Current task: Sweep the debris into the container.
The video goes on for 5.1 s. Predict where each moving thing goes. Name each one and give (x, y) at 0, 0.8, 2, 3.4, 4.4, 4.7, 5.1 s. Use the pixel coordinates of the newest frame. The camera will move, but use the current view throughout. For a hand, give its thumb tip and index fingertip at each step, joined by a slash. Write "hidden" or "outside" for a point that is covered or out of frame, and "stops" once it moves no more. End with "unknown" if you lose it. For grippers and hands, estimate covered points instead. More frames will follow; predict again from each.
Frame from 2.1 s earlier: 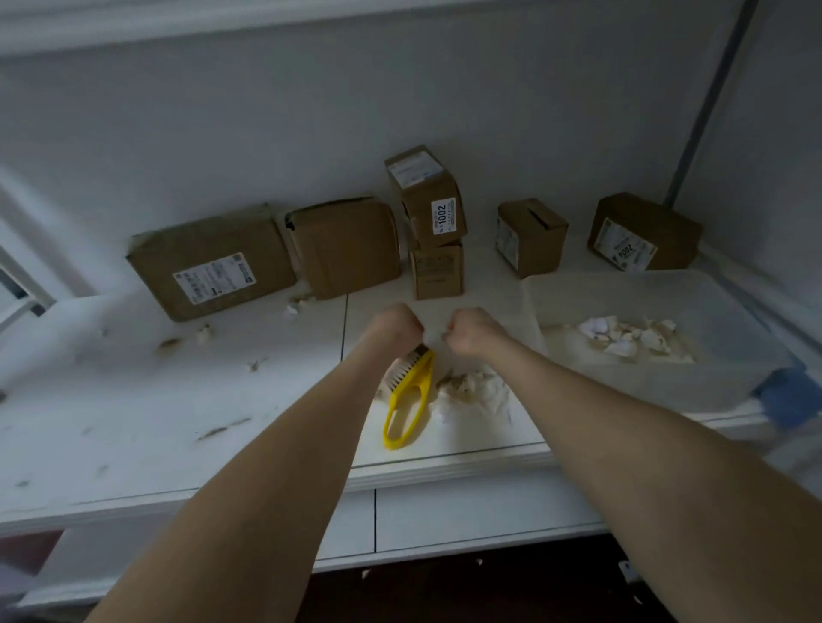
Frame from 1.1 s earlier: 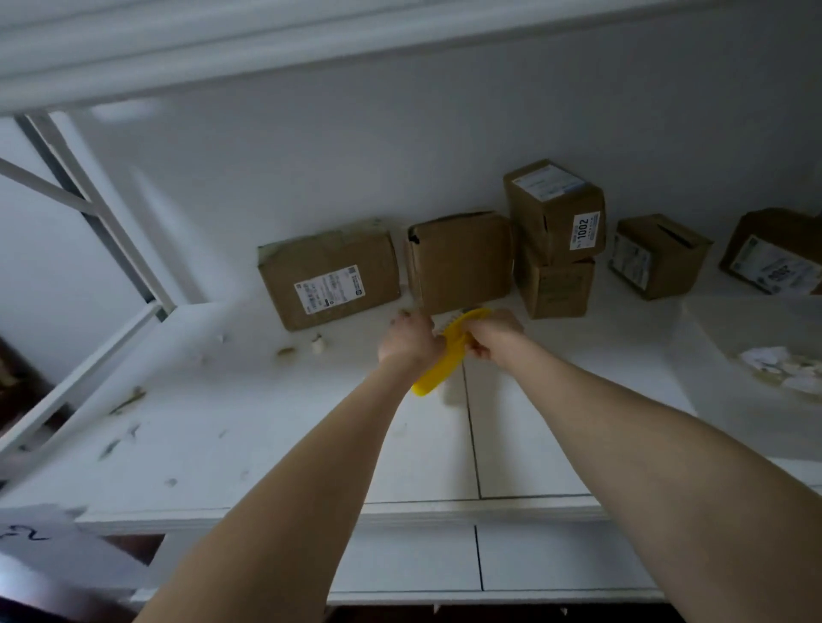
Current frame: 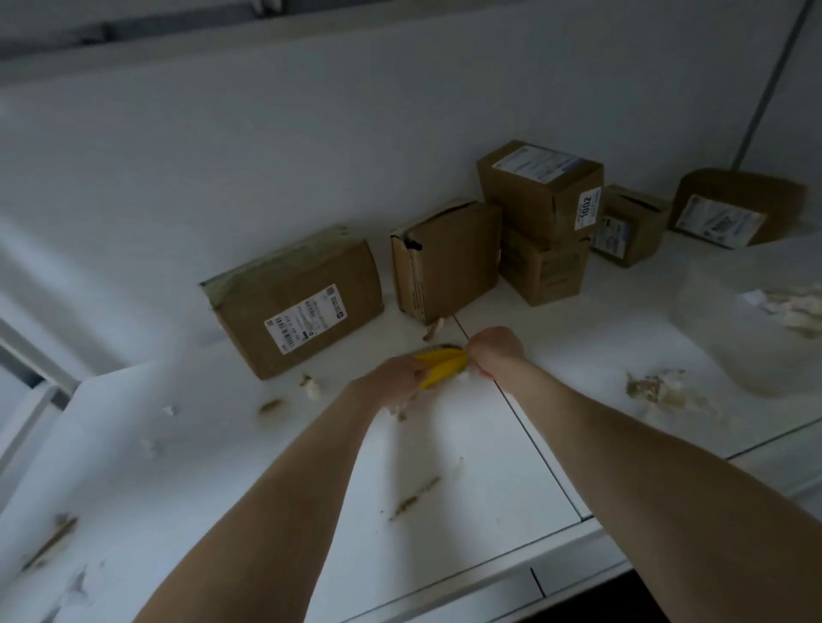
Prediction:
yellow scrub brush: (432, 369) (447, 345) (421, 370) (217, 392) (212, 422) (115, 423) (161, 433)
paper and cardboard scraps: (399, 411) (450, 408) (447, 407) (264, 419) (194, 469) (214, 471) (201, 476)
left hand: (428, 367)/(424, 376) (435, 336)/(430, 355) (410, 369)/(410, 385) (222, 409)/(218, 395) (195, 430)/(206, 429) (110, 448)/(120, 421) (144, 446)/(153, 447)
right hand: (475, 345)/(473, 356) (517, 354)/(510, 356) (512, 365)/(519, 352) (295, 400)/(300, 403) (241, 405)/(245, 400) (225, 403)/(214, 405) (223, 417)/(226, 418)

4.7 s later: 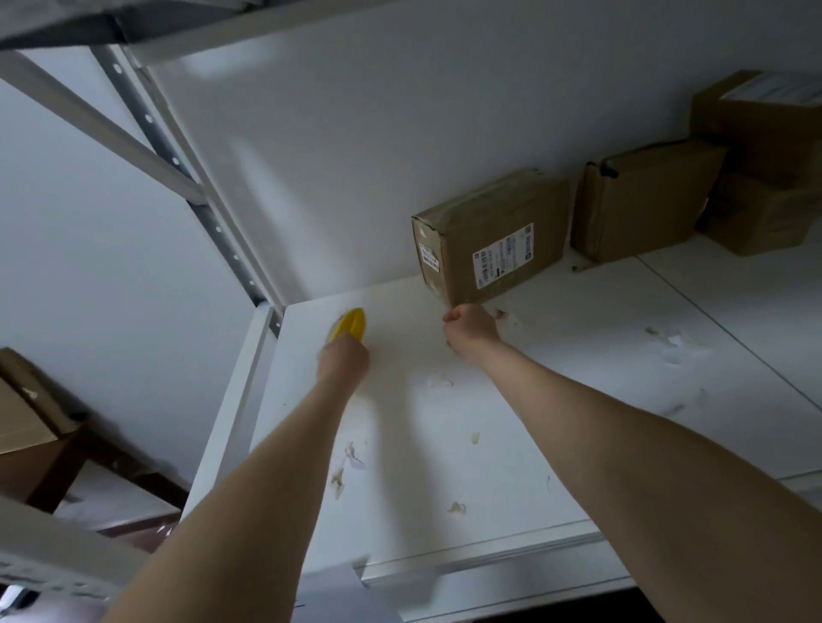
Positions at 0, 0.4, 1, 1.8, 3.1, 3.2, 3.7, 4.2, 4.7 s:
yellow scrub brush: (347, 334) (394, 344) (371, 383) (298, 398) hidden hidden hidden (358, 389) (449, 357)
paper and cardboard scraps: (439, 382) (433, 383) (358, 445) (361, 429) hidden hidden hidden (456, 408) (481, 403)
left hand: (350, 353)/(347, 334) (388, 351)/(384, 357) (370, 388)/(369, 399) (303, 422)/(303, 414) unknown
right hand: (448, 323)/(438, 324) (446, 335)/(441, 339) (423, 359)/(414, 362) (405, 367)/(396, 370) (434, 382)/(422, 393) (442, 382)/(430, 389) (474, 381)/(460, 392) (488, 348)/(476, 353) (494, 331)/(488, 335)

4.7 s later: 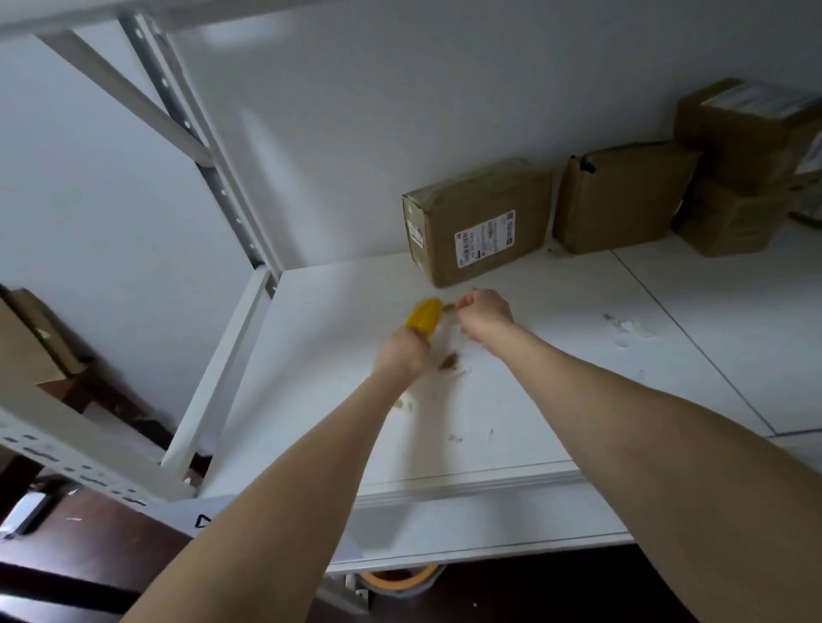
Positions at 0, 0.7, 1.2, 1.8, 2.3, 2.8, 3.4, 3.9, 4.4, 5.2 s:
yellow scrub brush: (420, 324) (429, 296) (491, 312) (515, 310) (449, 273) (514, 291) (446, 303) (415, 315) (474, 323) (408, 359)
paper and cardboard scraps: (446, 367) (450, 364) (458, 360) (463, 357) (476, 350) (482, 350) (472, 352) (466, 358) (495, 374) (504, 384)
left hand: (418, 342)/(417, 349) (422, 307)/(420, 308) (479, 310)/(474, 329) (504, 302)/(499, 320) (460, 278)/(461, 267) (510, 290)/(503, 306) (449, 317)/(447, 291) (414, 332)/(410, 317) (476, 341)/(473, 348) (423, 371)/(416, 378)
right hand: (462, 304)/(457, 307) (508, 310)/(499, 304) (531, 313)/(524, 312) (554, 318)/(549, 316) (556, 321)/(548, 311) (568, 318)/(563, 313) (551, 316)/(541, 307) (545, 314)/(532, 313) (533, 320)/(520, 313) (528, 339)/(512, 342)

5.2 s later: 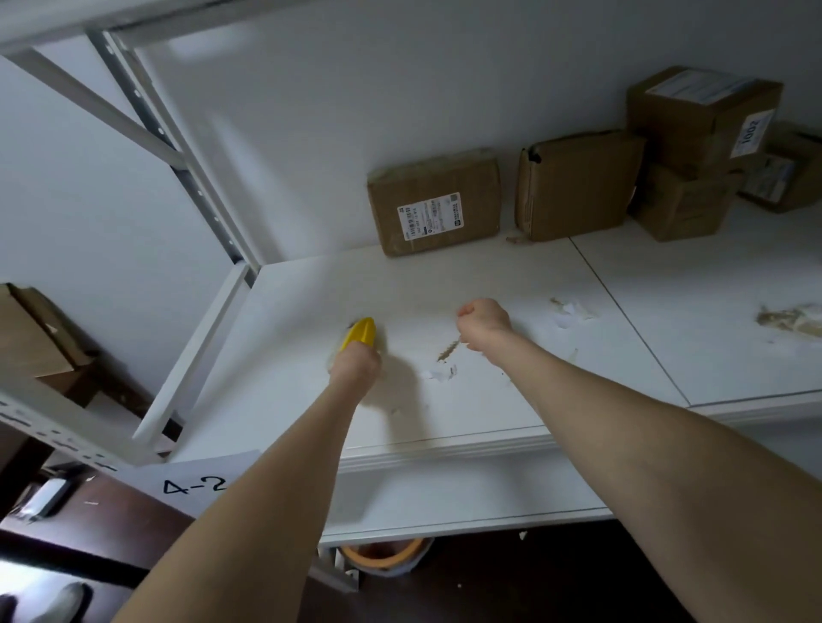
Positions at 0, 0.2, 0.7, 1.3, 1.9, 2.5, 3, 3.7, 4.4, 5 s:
yellow scrub brush: (357, 342) (412, 339) (323, 371) (399, 328) (414, 297) (451, 298) (468, 308) (374, 304) (358, 315) (400, 306)
paper and cardboard scraps: (447, 364) (445, 363) (462, 352) (483, 355) (495, 347) (507, 355) (502, 355) (514, 349) stops
left hand: (369, 352)/(367, 359) (417, 355)/(423, 365) (348, 379)/(350, 378) (412, 348)/(411, 346) (419, 313)/(415, 297) (451, 308)/(452, 308) (463, 319)/(463, 337) (381, 321)/(381, 305) (361, 335)/(365, 328) (402, 320)/(403, 300)
right hand: (467, 321)/(453, 324) (466, 325)/(452, 325) (435, 328)/(423, 332) (488, 316)/(469, 314) (507, 313)/(497, 303) (535, 310)/(527, 302) (534, 314)/(523, 312) (426, 330)/(425, 333) (387, 367)/(378, 369) (480, 312)/(476, 318)

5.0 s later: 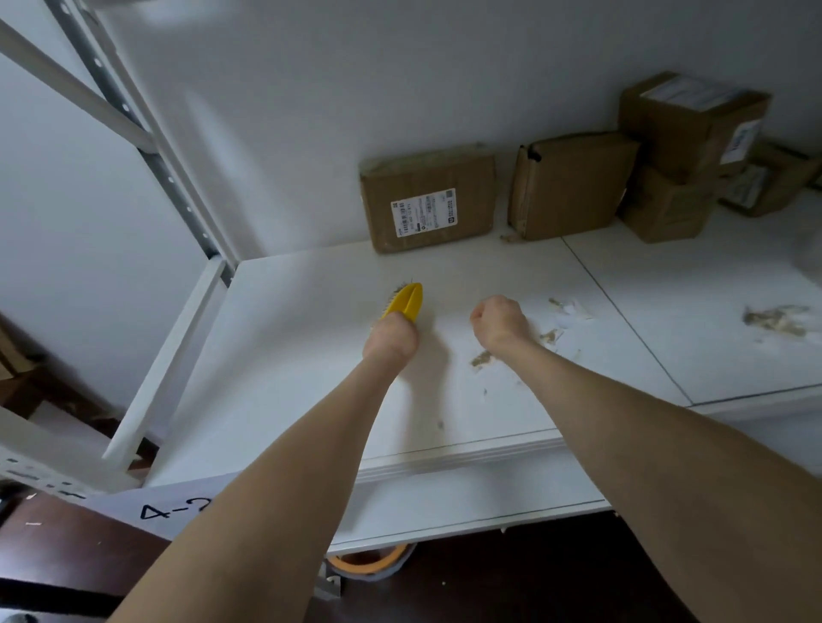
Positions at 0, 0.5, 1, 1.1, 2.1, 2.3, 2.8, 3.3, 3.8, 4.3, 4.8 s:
yellow scrub brush: (402, 308) (477, 293) (483, 286) (479, 286) (541, 328) (472, 306) (530, 292) (560, 306) (476, 315) (478, 335) (564, 308)
paper and cardboard scraps: (520, 349) (520, 349) (520, 349) (520, 349) (575, 350) (543, 347) (554, 346) (555, 349) (557, 357) (560, 360) (577, 358)
left hand: (406, 322)/(404, 302) (482, 307)/(479, 280) (488, 298)/(477, 295) (485, 296)/(472, 291) (558, 339)/(558, 350) (486, 321)/(470, 303) (527, 299)/(519, 317) (557, 305)/(543, 316) (492, 316)/(472, 317) (496, 357)/(483, 350) (571, 327)/(565, 334)
right hand: (483, 314)/(477, 320) (548, 307)/(541, 315) (523, 307)/(530, 315) (529, 306)/(526, 312) (577, 309)/(562, 314) (582, 294)/(569, 303) (611, 289)/(595, 291) (620, 306)/(621, 284) (609, 320)/(599, 301) (608, 320)/(594, 308) (618, 329)/(601, 334)

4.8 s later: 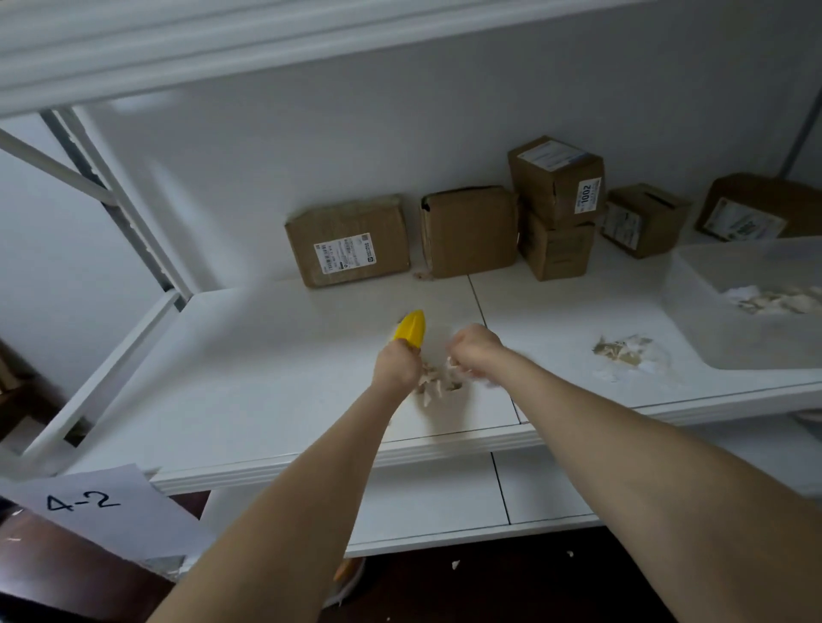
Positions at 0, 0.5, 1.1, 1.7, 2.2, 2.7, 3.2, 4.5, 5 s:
yellow scrub brush: (408, 334) (487, 321) (570, 311) (641, 280) (770, 217) (777, 251) (751, 247) hidden (635, 230)
translucent plastic container: (754, 302) (754, 302) (754, 302) (754, 302) (754, 302) (754, 302) (754, 302) hidden (775, 291)
left hand: (409, 350)/(414, 357) (458, 314)/(473, 322) (540, 309)/(544, 317) (622, 265)/(603, 274) (726, 254)/(705, 263) (712, 291)/(697, 297) (747, 249)/(736, 270) unknown
right hand: (458, 353)/(449, 358) (481, 306)/(482, 321) (563, 299)/(572, 320) (631, 261)/(651, 289) (758, 216)/(758, 233) (771, 260)/(768, 264) (754, 259)/(753, 260) unknown

